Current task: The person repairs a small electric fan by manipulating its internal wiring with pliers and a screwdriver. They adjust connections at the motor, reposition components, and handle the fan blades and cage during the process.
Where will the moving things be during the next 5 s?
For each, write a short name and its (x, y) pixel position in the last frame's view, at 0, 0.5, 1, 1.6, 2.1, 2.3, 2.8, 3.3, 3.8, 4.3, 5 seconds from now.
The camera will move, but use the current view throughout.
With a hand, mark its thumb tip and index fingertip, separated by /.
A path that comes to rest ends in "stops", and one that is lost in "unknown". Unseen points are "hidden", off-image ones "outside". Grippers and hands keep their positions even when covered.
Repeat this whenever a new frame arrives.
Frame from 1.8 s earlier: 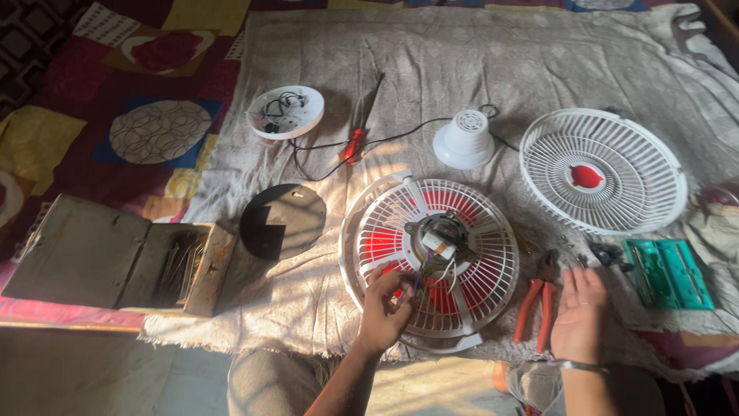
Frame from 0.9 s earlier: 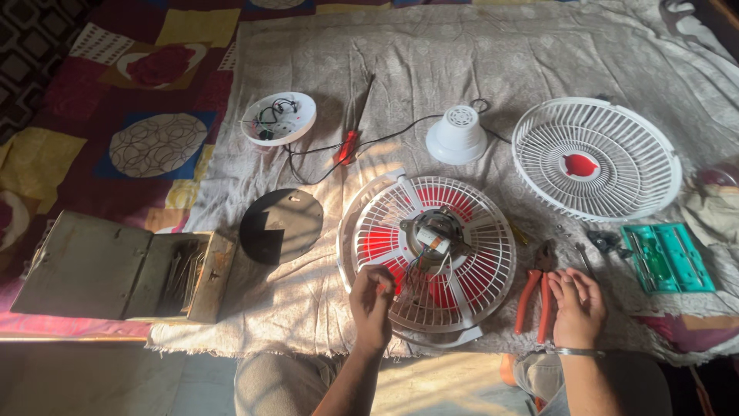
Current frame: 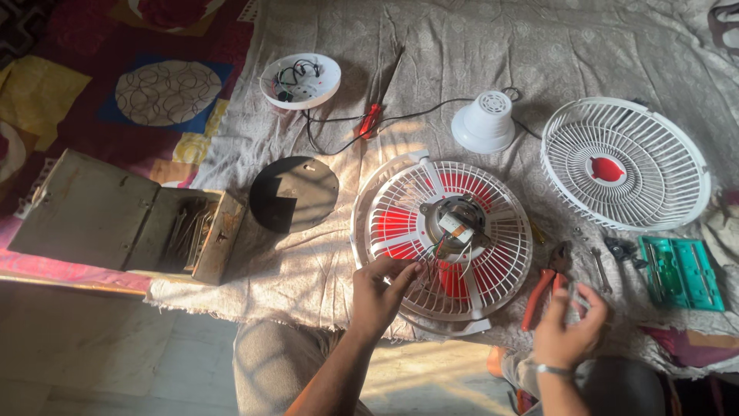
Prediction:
bunch of thin motor wires: (432, 259) (434, 259) (446, 261) (443, 257) (441, 253) (444, 253) stops
left hand: (417, 268)/(418, 266) (414, 273)/(405, 284) (430, 272)/(425, 255) (426, 270)/(429, 257) (419, 265)/(422, 253) (434, 268)/(430, 263) (442, 268)/(452, 274) (441, 271)/(445, 276) (444, 285)/(440, 287) (451, 325)/(435, 318) (448, 277)/(448, 285)
right hand: (562, 294)/(579, 289) (439, 276)/(425, 278) (441, 295)/(435, 297) (459, 279)/(455, 277) (435, 266)/(438, 269) (442, 278)/(442, 285) (449, 280)/(450, 285) (462, 292)/(454, 294) (450, 272)/(443, 272) (456, 271)/(450, 271) (456, 297)/(448, 297)

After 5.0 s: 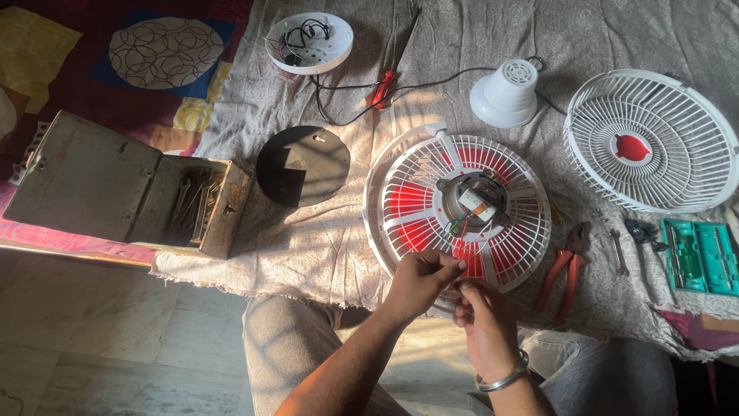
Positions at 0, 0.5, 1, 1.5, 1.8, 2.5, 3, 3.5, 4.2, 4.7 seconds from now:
left hand: (461, 265)/(459, 272) (461, 274)/(454, 272) (469, 285)/(454, 283) (463, 259)/(469, 263) (451, 258)/(453, 263) (447, 278)/(441, 287) (438, 245)/(428, 227) (430, 242)/(425, 229) (434, 244)/(429, 231) (442, 250)/(437, 234)
right hand: (467, 285)/(459, 284) (471, 260)/(462, 259) (474, 264)/(468, 262) (474, 275)/(466, 273) (475, 287)/(471, 285) (474, 253)/(470, 254) (490, 278)/(485, 282) (482, 250)/(475, 254) (492, 288)/(485, 290) (473, 271)/(471, 280)

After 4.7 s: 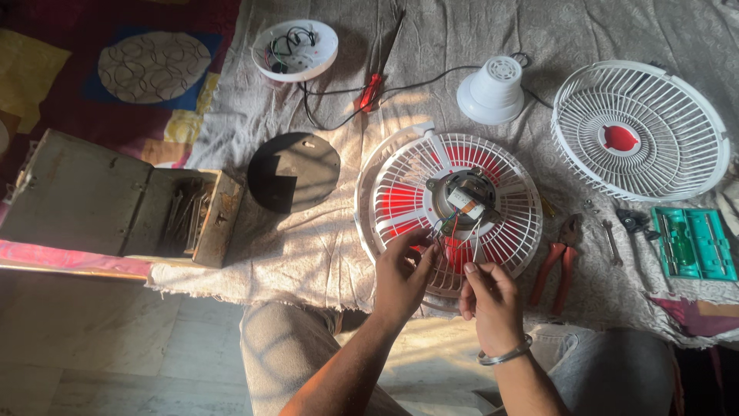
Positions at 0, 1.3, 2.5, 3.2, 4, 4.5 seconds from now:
red-handled pliers: (561, 253) (566, 262) (591, 266) (575, 268) stops
round white and red fan base: (294, 50) (294, 50) (294, 50) (294, 50) (301, 50) (329, 48)
left hand: (436, 247)/(431, 232) (405, 240)/(413, 255) (408, 246)/(409, 244) (326, 122)/(319, 96) (325, 119)/(316, 95) (335, 87)/(322, 31)
right hand: (469, 267)/(467, 276) (564, 272)/(563, 283) (572, 269)/(563, 265) (568, 277)/(555, 272) (577, 275)/(563, 269) (570, 279)/(556, 271)

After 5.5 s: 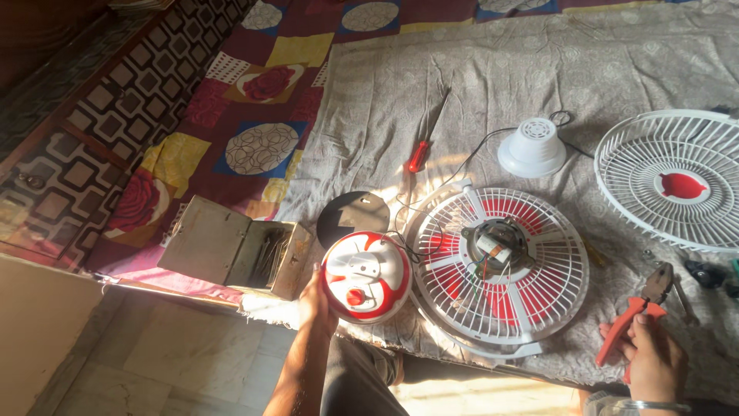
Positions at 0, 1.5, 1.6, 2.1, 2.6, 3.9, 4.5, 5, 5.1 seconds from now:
left hand: (314, 265)/(330, 263) (389, 267)/(392, 263) (396, 270)/(398, 266) (427, 295)/(424, 290) (466, 288)/(454, 267) (442, 283)/(448, 251) (453, 283)/(459, 276) (462, 283)/(464, 274) (462, 284)/(463, 274)
right hand: (642, 319)/(630, 328) (634, 317)/(625, 331) (634, 316)/(625, 330) (634, 316)/(625, 329) (634, 311)/(627, 325) (637, 307)/(627, 307) (633, 305)/(625, 317) stops

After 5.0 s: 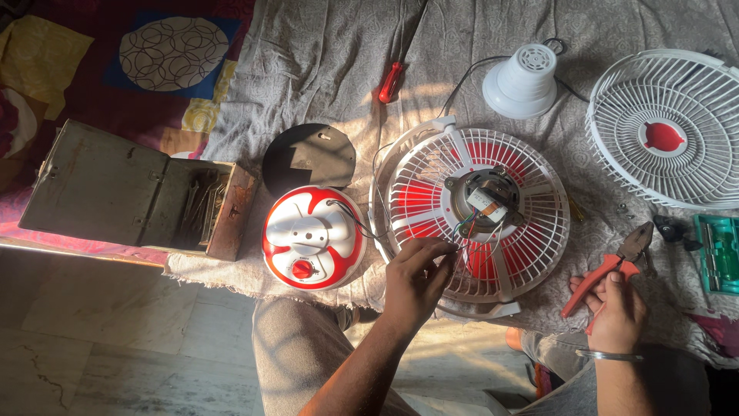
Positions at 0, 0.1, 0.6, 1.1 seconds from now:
left hand: (452, 258)/(456, 248) (452, 259)/(455, 249) (452, 264)/(450, 255) (466, 276)/(462, 270)

